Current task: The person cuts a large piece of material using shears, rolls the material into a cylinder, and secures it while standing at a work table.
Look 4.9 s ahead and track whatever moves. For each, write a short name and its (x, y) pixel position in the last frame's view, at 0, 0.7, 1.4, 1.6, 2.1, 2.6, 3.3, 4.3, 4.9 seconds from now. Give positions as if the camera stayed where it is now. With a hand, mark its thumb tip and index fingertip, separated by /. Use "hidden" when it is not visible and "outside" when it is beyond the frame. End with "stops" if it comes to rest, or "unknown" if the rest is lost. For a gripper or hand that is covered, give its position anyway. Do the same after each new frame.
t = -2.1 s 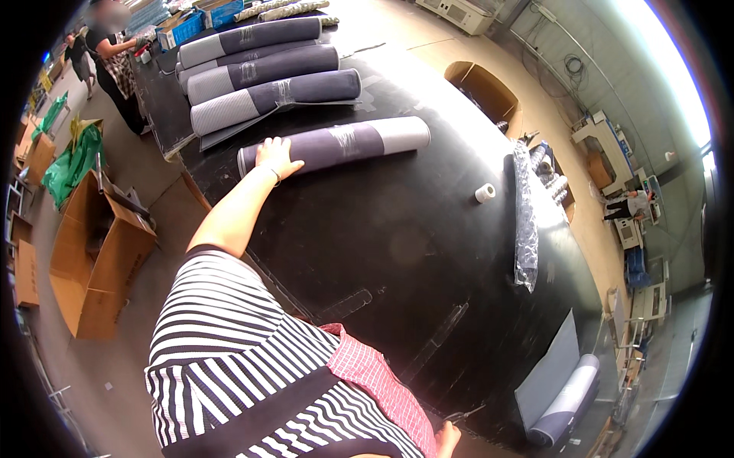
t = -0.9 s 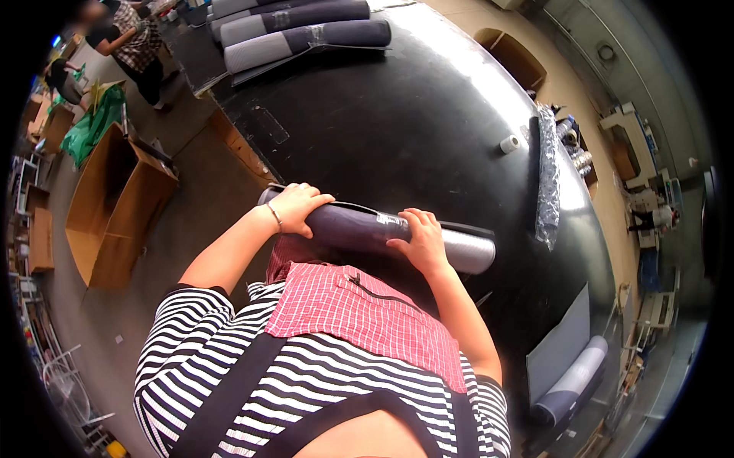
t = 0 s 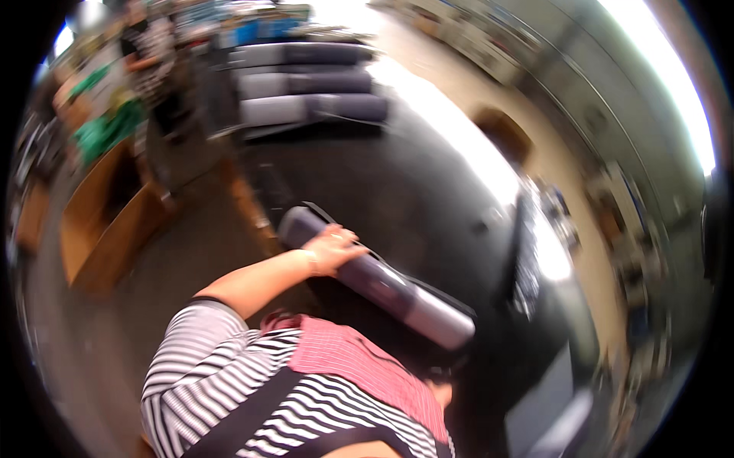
purple and grey mat: (378, 281) (377, 292) (369, 288) (367, 286) (366, 287) (366, 289) (379, 290) (375, 288) (369, 283)
black-handled shears: (442, 372) (439, 347) (415, 312) (411, 309) (405, 304) (398, 315) (488, 371) (469, 377) hidden
strip of clear tape: (397, 289) (388, 291) (385, 296) (384, 295) (382, 295) (385, 297) (391, 296) (385, 300) (395, 300)
left hand: (334, 273)/(366, 250) (337, 288)/(356, 266) (338, 293)/(354, 272) (338, 293)/(355, 272) (339, 293)/(356, 272) (337, 294)/(354, 275) (353, 297)/(369, 270) (374, 305)/(373, 303) (389, 321)/(383, 322)
right hand: (428, 381)/(434, 388) (426, 370)/(450, 360) (411, 341)/(435, 321) (405, 337)/(429, 317) (396, 328)/(423, 316) (390, 339)/(416, 328) (476, 371)/(480, 385) (391, 334)/(412, 302) (393, 332)/(415, 301)

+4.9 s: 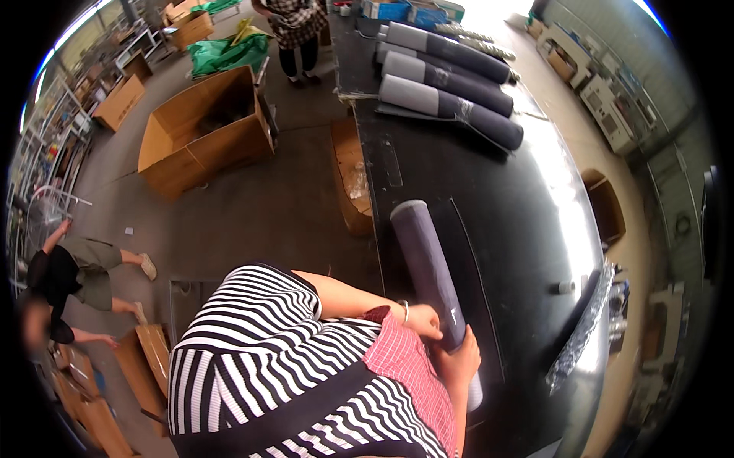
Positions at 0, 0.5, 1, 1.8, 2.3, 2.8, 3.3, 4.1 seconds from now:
purple and grey mat: (438, 292) (452, 287) (451, 283) (445, 299) (440, 311) stops
strip of clear tape: (452, 317) hidden hidden (325, 294) (458, 302) (487, 314) (388, 173) (328, 216)
left hand: (440, 335)/(433, 334) (420, 326)/(421, 322) (394, 300)/(392, 300) (308, 274)/(315, 266) (438, 290)/(441, 283) (492, 315)/(490, 314) (364, 191)/(370, 186) (322, 212)/(324, 217)
right hand: (437, 347)/(471, 327) (458, 337)/(484, 320) (455, 338)/(480, 311) (446, 347)/(476, 322) (432, 355)/(465, 333) (436, 354)/(466, 342) (444, 350)/(467, 336) (430, 360)/(460, 339)

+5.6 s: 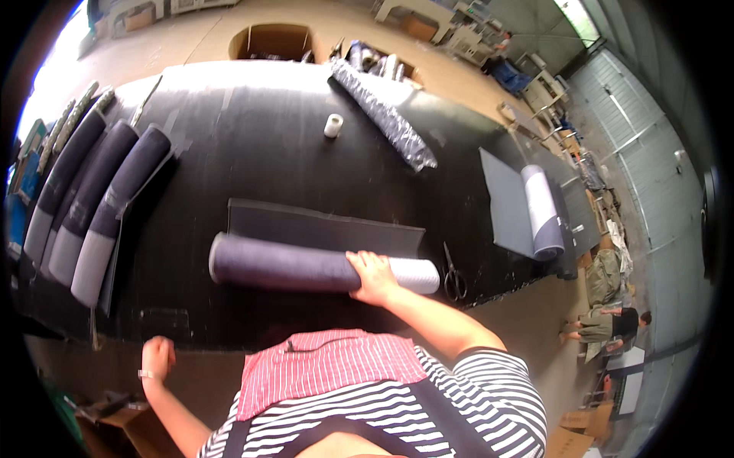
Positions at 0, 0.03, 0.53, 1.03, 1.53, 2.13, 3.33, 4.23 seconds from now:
purple and grey mat: (325, 261) (323, 255) (314, 272) (307, 269) (305, 269) (301, 262) (401, 262) (409, 284)
black-handled shears: (453, 276) (453, 276) (453, 276) (449, 272) (437, 260) (402, 316) (465, 280) (454, 353)
left hand: (168, 343)/(175, 349) (172, 334)/(178, 338) (339, 284)/(334, 276) (355, 285)/(350, 278) (308, 237)/(304, 226) (239, 184)/(221, 163) (412, 329)/(434, 317) (399, 358)/(400, 371)
right hand: (353, 291)/(350, 254) (349, 289)/(348, 251) (393, 286)/(393, 276) (447, 282)/(452, 283) (423, 271)/(425, 276) (387, 333)/(393, 333) (447, 274)/(440, 273) (419, 351)/(427, 358)

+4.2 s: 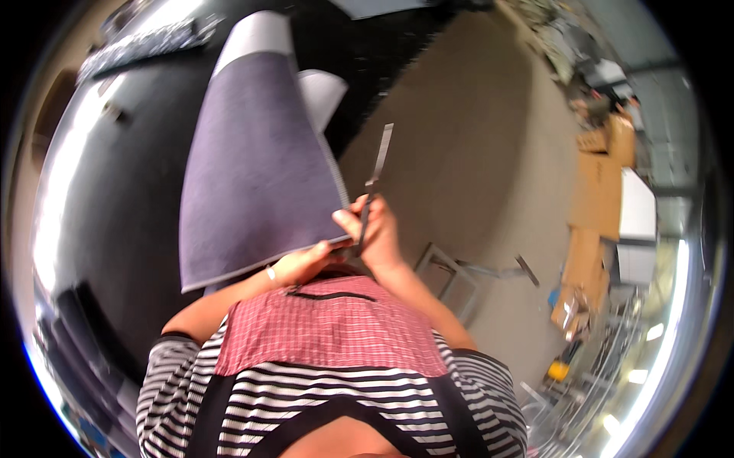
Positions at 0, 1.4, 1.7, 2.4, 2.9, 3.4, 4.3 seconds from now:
purple and grey mat: (262, 160) (269, 171) (283, 170) (278, 188) (275, 192) (275, 188) (275, 182)
black-handled shears: (373, 189) (393, 231) (368, 286) (353, 282) (352, 284) (351, 281) (351, 276)
left hand: (323, 240)/(349, 239) (329, 244)/(336, 248) (340, 247)/(342, 252) (345, 252)/(350, 258) (346, 252)/(351, 259) (345, 250)/(351, 259) (341, 249)/(348, 255)
right hand: (337, 214)/(355, 211) (368, 228)/(374, 236) (350, 290)/(356, 298) (341, 296)/(343, 308) (338, 299)/(344, 312) (330, 298)/(351, 300) (324, 295)/(352, 302)

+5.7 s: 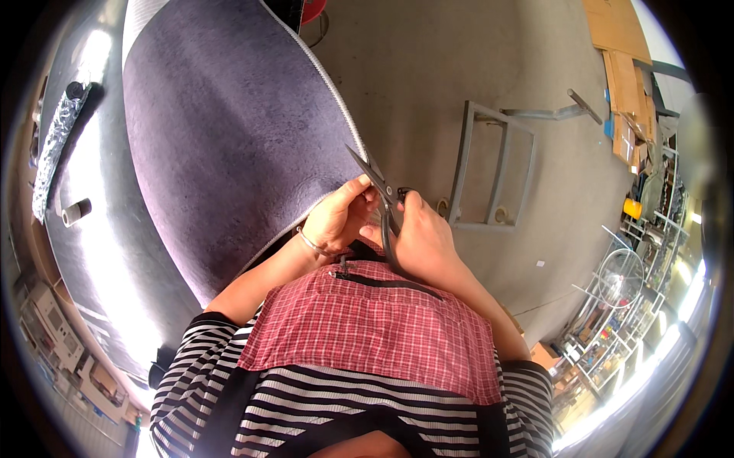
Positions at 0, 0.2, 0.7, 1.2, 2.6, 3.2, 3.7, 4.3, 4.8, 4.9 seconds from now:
black-handled shears: (387, 199) (386, 199) (382, 194) (380, 191) (381, 156) (381, 125) (402, 163) (388, 196) stops
left hand: (363, 177)/(373, 183) (363, 176)/(374, 183) (362, 174)/(375, 186) (362, 177)/(376, 189) (361, 187)/(378, 189) (366, 256)/(366, 235) (335, 193)/(339, 153) (362, 206)/(366, 166) stops
right hand: (365, 234)/(408, 210) (362, 232)/(404, 215) (360, 224)/(401, 212) (358, 217)/(400, 207) (365, 170)/(382, 186) (356, 159)/(369, 155) (370, 182)/(390, 189) (368, 207)/(387, 230) (365, 210)/(391, 223) (365, 209)/(391, 225)

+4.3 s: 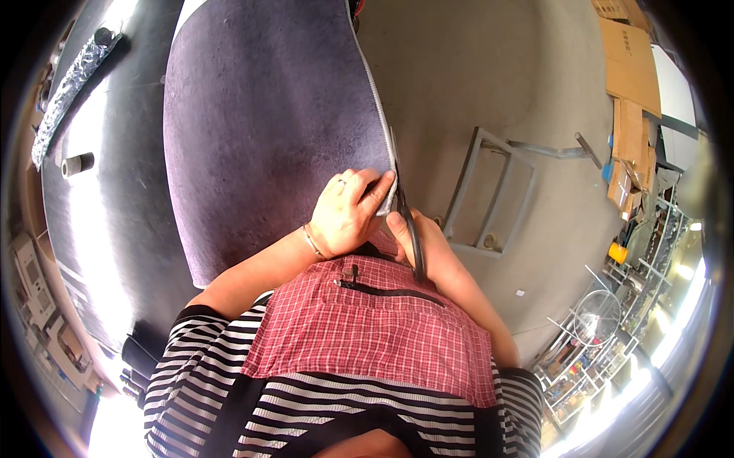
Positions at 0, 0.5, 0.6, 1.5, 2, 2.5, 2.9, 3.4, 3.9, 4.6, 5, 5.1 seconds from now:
purple and grey mat: (273, 124) (272, 123) (271, 123) (269, 124) (268, 124) (270, 123) (269, 123) (269, 121) (268, 122) (270, 115) (263, 111) (264, 111)
black-handled shears: (404, 206) (404, 206) (403, 205) (403, 200) (401, 191) (401, 188) (401, 187) (401, 178) (398, 165) (396, 143) (373, 150) (375, 151)
left hand: (378, 211)/(391, 174) (378, 205)/(393, 176) (377, 206)/(392, 176) (375, 209)/(391, 175) (367, 211)/(390, 177) (366, 210)/(391, 177) (363, 209)/(391, 175) (361, 210)/(390, 177) (363, 208)/(389, 177) (306, 184)/(343, 164) (359, 161)/(355, 151) (361, 163)/(358, 151)
right hand: (387, 213)/(395, 238) (382, 216)/(399, 232) (381, 215)/(399, 233) (384, 209)/(395, 229) (386, 197)/(388, 217) (383, 196)/(389, 202) (387, 192)/(390, 211) (390, 180)/(389, 204) (385, 172)/(381, 191) (362, 167)/(363, 169) (355, 186)/(354, 168) (357, 186)/(357, 171)

